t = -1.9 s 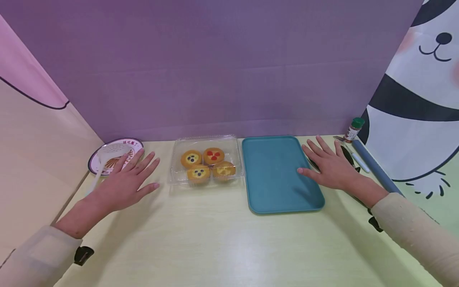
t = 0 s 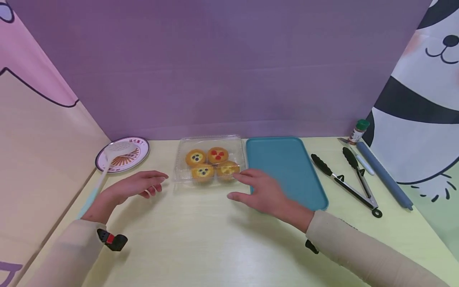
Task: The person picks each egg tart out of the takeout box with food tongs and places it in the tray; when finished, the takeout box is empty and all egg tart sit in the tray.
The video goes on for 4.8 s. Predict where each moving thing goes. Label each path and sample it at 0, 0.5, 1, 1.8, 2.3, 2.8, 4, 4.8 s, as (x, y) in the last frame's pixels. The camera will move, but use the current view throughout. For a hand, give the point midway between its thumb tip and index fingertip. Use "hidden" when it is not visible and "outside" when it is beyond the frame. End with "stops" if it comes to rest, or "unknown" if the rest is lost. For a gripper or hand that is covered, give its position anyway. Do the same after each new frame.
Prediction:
left hand: (160, 178) (164, 180) (167, 182) (170, 183) stops
right hand: (224, 184) (200, 189) (185, 187) (179, 185) (178, 185) (176, 183) (177, 181) (178, 180)

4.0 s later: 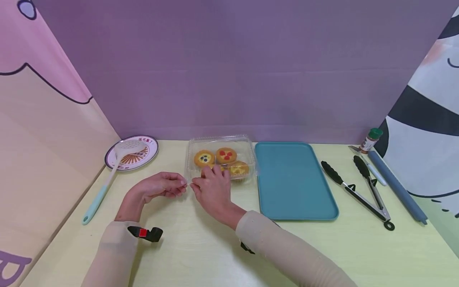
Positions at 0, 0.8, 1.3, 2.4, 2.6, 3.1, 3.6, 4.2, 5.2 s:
clear plastic takeout box lid: (221, 157) (221, 156) (220, 156) (219, 147) (219, 143) (220, 137) (221, 131) (221, 127) (221, 115)
right hand: (185, 182) (187, 181) (187, 180) (183, 160) (183, 151) (183, 140) (180, 130) (178, 124) (230, 124)

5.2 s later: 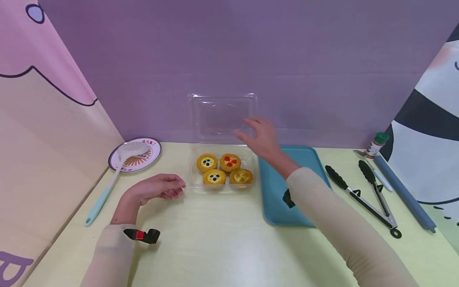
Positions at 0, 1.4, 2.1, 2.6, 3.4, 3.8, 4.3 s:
right hand: (233, 126) (246, 141) (246, 140) (256, 142) (342, 172) (357, 177) (358, 184)

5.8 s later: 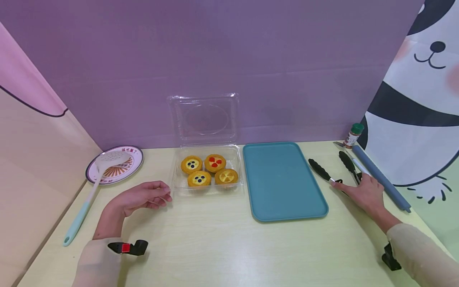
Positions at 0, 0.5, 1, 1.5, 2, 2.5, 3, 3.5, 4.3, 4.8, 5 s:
black-tipped metal food tongs: (350, 184) (349, 184) (350, 182) (350, 166) (332, 156) (307, 153) (297, 152) (284, 154) (275, 153) (259, 156) (252, 157)
right hand: (338, 178) (338, 178) (337, 175) (336, 158) (318, 147) (294, 147) (284, 146) (270, 150) (261, 149) (247, 153) (241, 154)

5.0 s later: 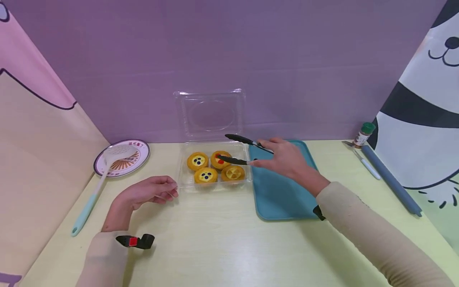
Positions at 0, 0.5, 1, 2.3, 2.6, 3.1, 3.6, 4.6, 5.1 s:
black-tipped metal food tongs: (260, 155) (241, 158) (229, 160) (221, 163) stops
right hand: (248, 152) (228, 155) (216, 156) (210, 166) (210, 165) (209, 166) (209, 166) (209, 159) (210, 166)

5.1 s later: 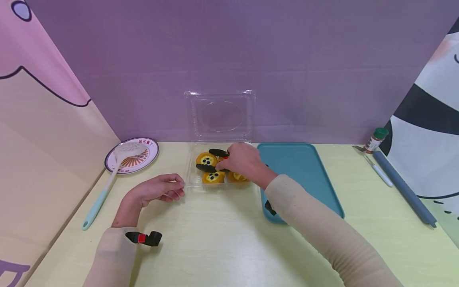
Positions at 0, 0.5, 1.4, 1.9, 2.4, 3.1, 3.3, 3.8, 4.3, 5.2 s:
black-tipped metal food tongs: (231, 163) (232, 163) (241, 158) (253, 153) (274, 148) (299, 149) (301, 153) (299, 158) stops
egg tart with blueberries: (207, 161) (208, 160) (213, 153) (223, 146) (243, 138) (269, 138) (271, 143) (272, 151) stops
right hand: (218, 166) (217, 160) (226, 155) (239, 148) (261, 142) (285, 145) (287, 148) (285, 153) stops

